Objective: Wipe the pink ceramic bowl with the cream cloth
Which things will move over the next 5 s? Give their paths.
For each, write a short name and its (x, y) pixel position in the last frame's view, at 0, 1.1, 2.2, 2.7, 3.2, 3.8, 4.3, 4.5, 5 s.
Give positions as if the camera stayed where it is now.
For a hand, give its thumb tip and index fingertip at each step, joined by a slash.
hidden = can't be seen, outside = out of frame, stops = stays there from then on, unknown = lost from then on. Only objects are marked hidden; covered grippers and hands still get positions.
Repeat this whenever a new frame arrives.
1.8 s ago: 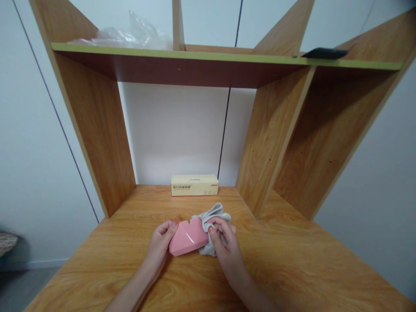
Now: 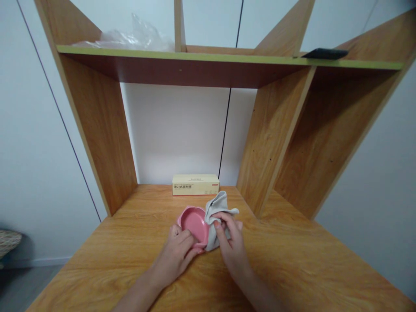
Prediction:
pink ceramic bowl: (194, 228) (204, 221) (197, 226) (196, 225) (199, 228) (199, 230) (200, 223) (198, 222) (198, 231)
cream cloth: (218, 218) (218, 229) hidden (212, 238) (214, 241) (217, 240) (214, 242) (211, 242) (213, 246)
left hand: (201, 250)/(197, 252) (208, 249)/(186, 213) (201, 241)/(183, 211) (198, 239)/(192, 222) (200, 244)/(186, 213) (196, 245)/(190, 216) (201, 243)/(184, 210) (199, 241)/(188, 214) (197, 244)/(186, 210)
right hand: (216, 224)/(211, 219) (218, 222)/(217, 212) unknown

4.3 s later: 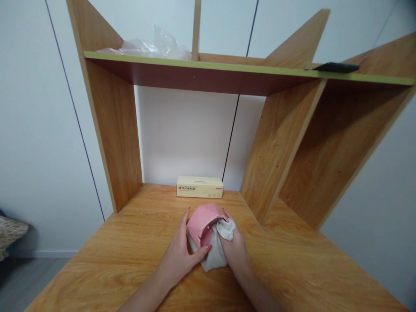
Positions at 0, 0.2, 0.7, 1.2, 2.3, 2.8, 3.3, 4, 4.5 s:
pink ceramic bowl: (205, 225) (202, 224) (202, 234) (201, 230) (203, 237) (201, 226) (202, 235) (204, 235) (204, 226)
cream cloth: (217, 245) (215, 246) (217, 250) (217, 251) (219, 252) (214, 252) (217, 255) (220, 255) (215, 253)
left hand: (206, 246)/(189, 212) (203, 243)/(194, 216) (201, 246)/(191, 211) (201, 244)/(193, 216) (202, 252)/(197, 215) (200, 241)/(191, 214) (201, 243)/(190, 211) (199, 251)/(197, 216) (202, 241)/(190, 216)
right hand: (218, 225)/(221, 211) (215, 226)/(219, 211) (216, 231)/(220, 212) (216, 231)/(223, 210) (218, 230)/(224, 210) (215, 230)/(221, 210) (217, 235)/(218, 213) (220, 230)/(223, 211) (218, 229)/(220, 214)

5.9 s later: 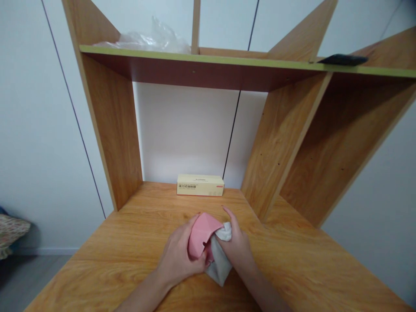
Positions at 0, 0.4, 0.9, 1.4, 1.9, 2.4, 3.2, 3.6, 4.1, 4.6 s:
pink ceramic bowl: (204, 235) (207, 221) (203, 230) (208, 220) (203, 232) (207, 221) (202, 229) (204, 222) (203, 233) (203, 223)
left hand: (203, 254)/(198, 216) (204, 240)/(188, 211) (198, 243)/(193, 218) (206, 243)/(193, 214) (200, 247)/(196, 217) (208, 245)/(198, 218) (200, 243)/(195, 216) (203, 241)/(196, 222) (201, 246)/(197, 220) (202, 241)/(194, 222)

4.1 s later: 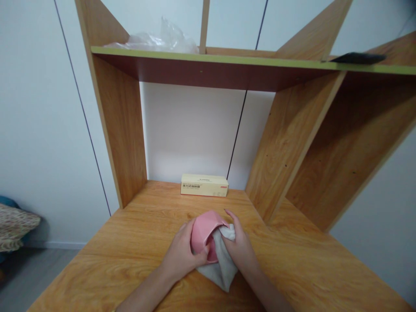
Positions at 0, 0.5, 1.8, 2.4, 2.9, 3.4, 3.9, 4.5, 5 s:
pink ceramic bowl: (207, 233) (207, 223) (206, 234) (208, 222) (208, 233) (209, 223) (207, 232) (206, 226) (209, 235)
left hand: (205, 246)/(201, 220) (206, 241)/(199, 222) (203, 248)/(198, 220) (208, 243)/(200, 220) (207, 247)/(201, 218) (207, 244)/(201, 226) (204, 248)/(201, 220) (202, 239)/(194, 213) (207, 245)/(200, 214)

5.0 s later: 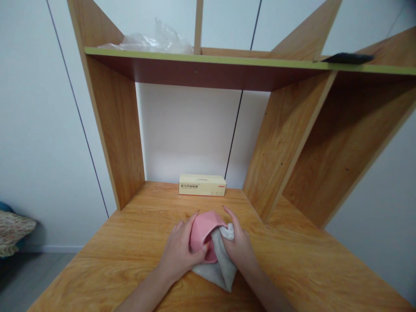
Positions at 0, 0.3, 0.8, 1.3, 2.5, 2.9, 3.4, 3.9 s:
pink ceramic bowl: (207, 235) (211, 222) (206, 234) (211, 222) (187, 210) (190, 210) (228, 195) (249, 219)
cream cloth: (220, 263) (219, 258) (221, 263) (219, 258) (205, 257) (207, 258) stops
left hand: (205, 244)/(198, 214) (212, 251)/(199, 216) (202, 250)/(197, 217) (210, 246)/(197, 214) (180, 214)/(180, 220) (184, 217)/(183, 218) (190, 224)/(190, 214) (194, 234)/(200, 236)
right hand: (225, 235)/(224, 209) (225, 227)/(229, 209) (223, 231)/(227, 208) (225, 227)/(227, 211) (209, 240)/(214, 213) (202, 210)/(204, 199) (244, 195)/(237, 195) (264, 216)/(261, 221)

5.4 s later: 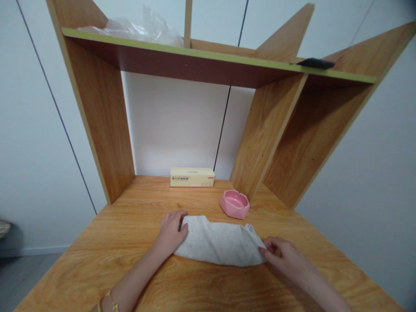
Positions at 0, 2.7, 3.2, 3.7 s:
cream cloth: (220, 242) (223, 282) (223, 277) (224, 271)
right hand: (263, 249)/(265, 254) outside/(289, 308) unknown

